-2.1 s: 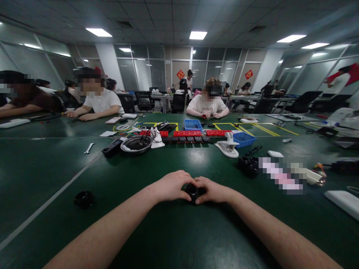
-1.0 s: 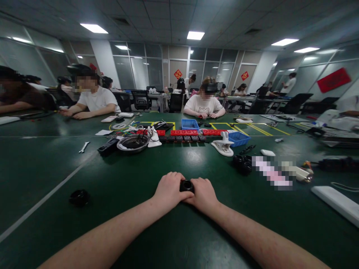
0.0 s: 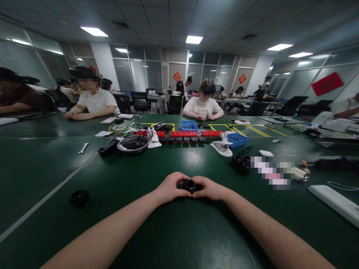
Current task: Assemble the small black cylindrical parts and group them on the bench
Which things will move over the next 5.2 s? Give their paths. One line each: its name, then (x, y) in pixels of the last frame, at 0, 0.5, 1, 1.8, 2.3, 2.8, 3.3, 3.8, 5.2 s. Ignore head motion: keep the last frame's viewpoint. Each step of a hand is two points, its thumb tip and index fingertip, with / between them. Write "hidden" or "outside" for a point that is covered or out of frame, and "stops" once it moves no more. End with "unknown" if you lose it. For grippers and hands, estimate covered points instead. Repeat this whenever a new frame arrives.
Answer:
right hand: (193, 197)/(189, 190) (185, 192)/(192, 184) (194, 200)/(189, 191) (187, 193)/(193, 186) (195, 198)/(189, 186) (197, 196)/(191, 190) (190, 196)/(195, 188) (195, 197)/(190, 183) (189, 197)/(191, 183)

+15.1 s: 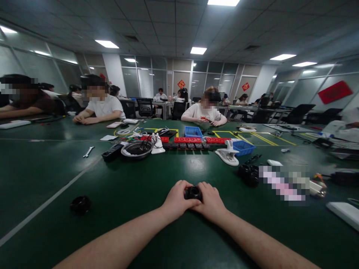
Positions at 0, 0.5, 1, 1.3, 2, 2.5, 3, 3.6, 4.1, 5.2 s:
right hand: (190, 204)/(195, 192) (198, 212)/(192, 199) (198, 211)/(193, 200) (198, 211)/(193, 199) (196, 212)/(191, 196) (198, 210)/(193, 199) (197, 210)/(194, 199) (195, 210)/(191, 193) (198, 210)/(192, 199) (189, 202)/(195, 192)

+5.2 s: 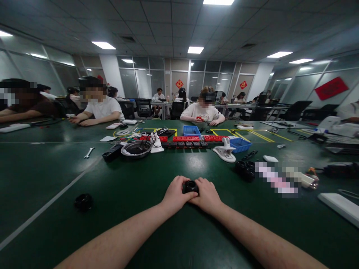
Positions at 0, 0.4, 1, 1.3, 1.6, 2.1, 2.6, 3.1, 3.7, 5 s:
right hand: (188, 197)/(193, 188) (195, 202)/(190, 192) (195, 202)/(190, 192) (194, 202)/(190, 192) (193, 203)/(196, 192) (193, 206)/(190, 187) (196, 204)/(191, 194) (197, 203)/(192, 195) (191, 199)/(195, 192) (194, 202)/(196, 192)

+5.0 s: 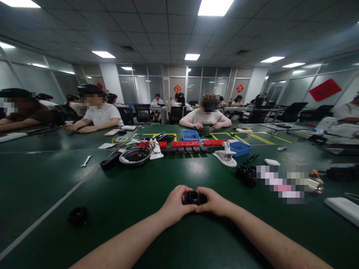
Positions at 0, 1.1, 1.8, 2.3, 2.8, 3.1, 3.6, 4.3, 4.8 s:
right hand: (196, 212)/(198, 201) (199, 210)/(193, 201) (193, 211)/(198, 200) (195, 215)/(191, 201) (198, 213)/(193, 202) (198, 214)/(194, 202) (190, 204)/(196, 196) (197, 211)/(190, 200) (199, 210)/(193, 202)

